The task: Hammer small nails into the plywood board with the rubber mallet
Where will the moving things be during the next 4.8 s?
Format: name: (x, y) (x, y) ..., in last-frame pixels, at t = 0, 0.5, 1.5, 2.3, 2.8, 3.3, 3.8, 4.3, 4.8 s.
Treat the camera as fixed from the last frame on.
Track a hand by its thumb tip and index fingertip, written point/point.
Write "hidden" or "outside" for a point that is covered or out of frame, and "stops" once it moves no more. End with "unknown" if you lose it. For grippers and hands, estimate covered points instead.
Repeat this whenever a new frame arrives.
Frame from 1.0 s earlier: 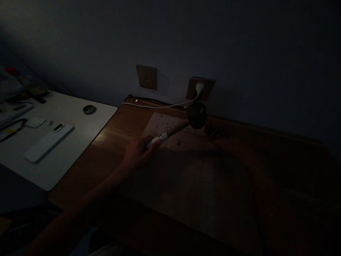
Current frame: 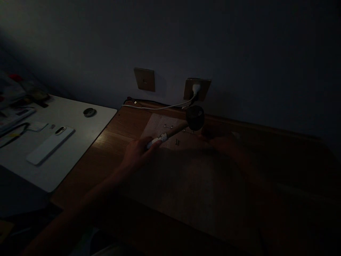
rubber mallet with wooden handle: (174, 132) (184, 136) (176, 123) (178, 127) (179, 128) (190, 131) (179, 124) (175, 123) (176, 125)
small metal nail: (178, 142) (178, 142) (178, 141) (208, 135) stops
small metal nail: (176, 142) (176, 142) (176, 142) (176, 142) (176, 142) (176, 142) (176, 142) (176, 143) (223, 134)
left hand: (160, 141)/(154, 150) (171, 143)/(161, 151) (162, 136)/(158, 148) (163, 139)/(158, 150) (164, 140)/(158, 151) (174, 139)/(165, 148) (167, 135)/(160, 145) (162, 135)/(158, 145) (162, 136)/(158, 147)
right hand: (198, 135)/(200, 137) (211, 141)/(207, 125) (176, 144)/(175, 143) (207, 134)/(208, 135) (205, 134)/(207, 136) (214, 140)/(214, 129) (209, 139)/(209, 139) (180, 146)/(175, 149) (221, 135)/(217, 134)

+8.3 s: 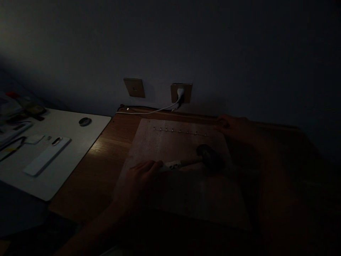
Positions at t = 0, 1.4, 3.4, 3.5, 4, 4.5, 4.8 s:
rubber mallet with wooden handle: (186, 163) (179, 179) stops
plywood board: (180, 166) (177, 166) (275, 187) (278, 188) (260, 184) (178, 166) (169, 167)
left hand: (160, 172)/(164, 166) (132, 173)/(132, 151) (218, 200)/(220, 158) (222, 201)/(225, 161) (209, 183)/(216, 158) (143, 162)/(149, 143) (130, 158)/(139, 144)
right hand: (213, 127)/(214, 123) (205, 124)/(207, 127) outside outside unknown

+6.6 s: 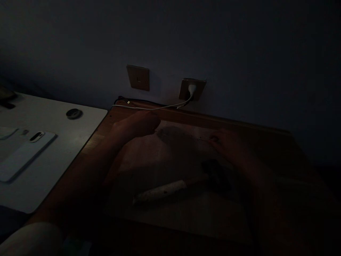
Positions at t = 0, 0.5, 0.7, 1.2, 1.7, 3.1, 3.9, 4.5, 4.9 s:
small metal nail: (156, 132) (155, 131) (155, 131) (151, 122) hidden hidden hidden hidden hidden
left hand: (151, 129)/(154, 130) (151, 129)/(153, 129) (151, 129)/(153, 130) (151, 125)/(152, 125) (157, 132)/(159, 133) (160, 132)/(162, 131) (167, 134)/(169, 136) (166, 132)/(168, 131) (165, 131)/(167, 132)
right hand: (210, 139)/(209, 141) (211, 139)/(209, 141) (211, 140)/(210, 142) (211, 139)/(209, 142) (210, 140)/(206, 140) (202, 137)/(200, 138) (197, 142)/(193, 143) (194, 135)/(190, 135) (193, 135)/(189, 136)

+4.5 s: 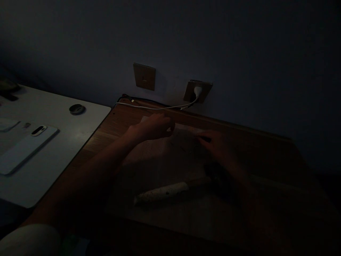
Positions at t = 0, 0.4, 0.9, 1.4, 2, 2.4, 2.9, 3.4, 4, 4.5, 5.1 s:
small metal nail: (198, 138) (197, 138) (190, 150) hidden hidden hidden hidden hidden hidden hidden hidden
left hand: (169, 133)/(170, 131) (168, 132)/(170, 132) (169, 132)/(169, 132) (169, 132)/(167, 131) (168, 131)/(168, 131) (176, 143)/(176, 143) (176, 136)/(178, 134) (177, 130)/(177, 132) (176, 141)/(177, 144) (174, 136)/(176, 139) (173, 134)/(174, 136)
right hand: (197, 137)/(192, 137) (196, 137)/(192, 137) (191, 148)/(190, 148) (196, 142)/(195, 143) (195, 140)/(192, 141) (195, 140)/(191, 140) (196, 140)/(192, 140) (191, 137)/(186, 137) (187, 137)/(182, 135) (192, 136)/(182, 134) (193, 140)/(187, 139)

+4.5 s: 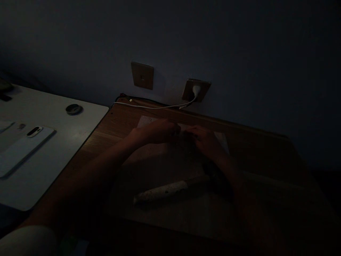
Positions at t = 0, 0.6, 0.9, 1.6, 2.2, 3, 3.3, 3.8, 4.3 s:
plywood board: (180, 171) (180, 171) (180, 171) (181, 174) (152, 166) (140, 164) (145, 167) (192, 183) (190, 183)
left hand: (173, 136)/(175, 138) (172, 134)/(173, 135) (175, 123)/(176, 125) (118, 175)/(123, 161) (93, 152)/(94, 150) (82, 160)/(84, 150) (89, 159)/(91, 153) (131, 181)/(137, 167) (147, 208)/(153, 198)
right hand: (190, 135)/(181, 134) (192, 139)/(186, 138) (199, 134)/(193, 133) (244, 187)/(235, 180) (208, 195)/(208, 184) (189, 193)/(191, 183) (197, 191)/(199, 182) (250, 213)/(250, 206) (274, 232)/(264, 225)

